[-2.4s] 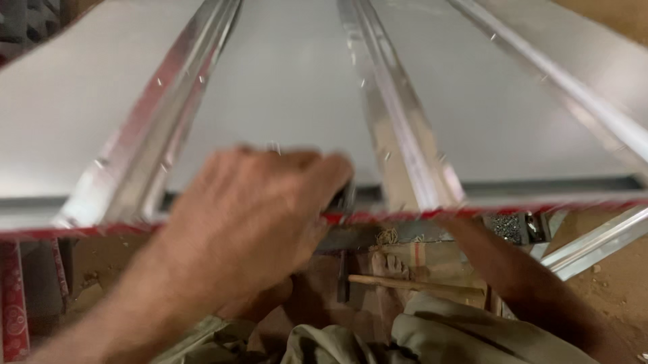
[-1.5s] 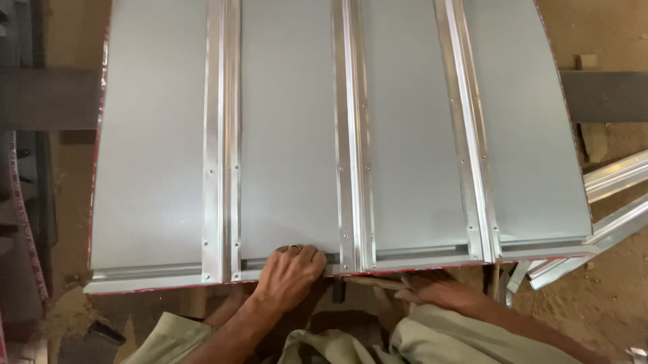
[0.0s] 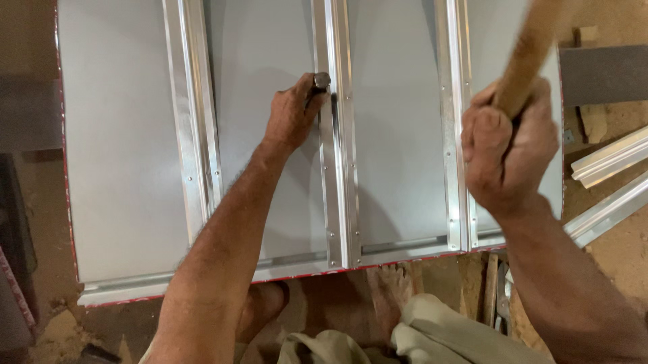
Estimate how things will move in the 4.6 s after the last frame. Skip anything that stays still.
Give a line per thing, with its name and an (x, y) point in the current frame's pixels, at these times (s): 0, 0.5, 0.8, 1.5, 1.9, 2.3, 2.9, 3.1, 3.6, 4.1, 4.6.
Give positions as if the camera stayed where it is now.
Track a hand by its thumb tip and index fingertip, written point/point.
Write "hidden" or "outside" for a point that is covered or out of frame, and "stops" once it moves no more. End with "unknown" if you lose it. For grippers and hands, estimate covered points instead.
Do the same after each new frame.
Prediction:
ribbed sheet metal panel with red edges: (314, 106) (314, 106) (314, 106) (326, 120) (313, 123) hidden (301, 125) (325, 111) (344, 93) (328, 108) (328, 108)
wooden-handled hammer: (537, 35) (514, 23) (350, 178) (370, 281) (370, 281) (370, 281) (371, 279) (370, 276) (348, 217) (297, 116) (327, 68)
dark steel punch with a flared head: (317, 87) (277, 71) (279, 92) (278, 211) (278, 290) (162, 221) (274, 304) (286, 297) (283, 293) (215, 95) (242, 112)
left hand: (323, 95)/(320, 88) (277, 67)/(283, 69) (285, 91)/(283, 97) (209, 273)/(228, 241) (250, 289)/(269, 269) (76, 256)/(155, 213) (249, 300)/(258, 294) (262, 289)/(267, 288) (270, 292)/(270, 289) (216, 93)/(210, 82) (252, 113)/(249, 105)
right hand: (475, 113)/(466, 115) (470, 115)/(463, 125) (374, 206)/(388, 210) (407, 266)/(403, 254) (389, 229)/(385, 220) (315, 133)/(314, 123) (386, 259)/(385, 251) (396, 294)/(395, 285) (376, 241)/(381, 229) (323, 146)/(340, 141) (345, 140)/(358, 132)

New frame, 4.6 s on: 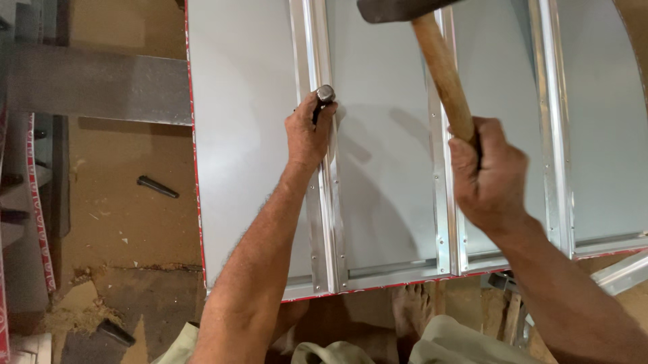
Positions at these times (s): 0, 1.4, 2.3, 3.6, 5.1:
ribbed sheet metal panel with red edges: (425, 111) (424, 115) (436, 43) (418, 112) (418, 112)
wooden-handled hammer: (443, 73) (400, 306) (400, 306) (339, 141) (375, 290)
dark steel punch with a flared head: (322, 102) (329, 274) (416, 155) (300, 248) (261, 103)
left hand: (331, 105)/(329, 97) (311, 265)/(318, 261) (308, 169)/(349, 150) (313, 246)/(304, 251) (275, 101)/(273, 104)
right hand: (443, 139)/(450, 135) (420, 263)/(416, 257) (362, 143)/(367, 137) (365, 158)/(372, 154) (405, 297)/(410, 291)

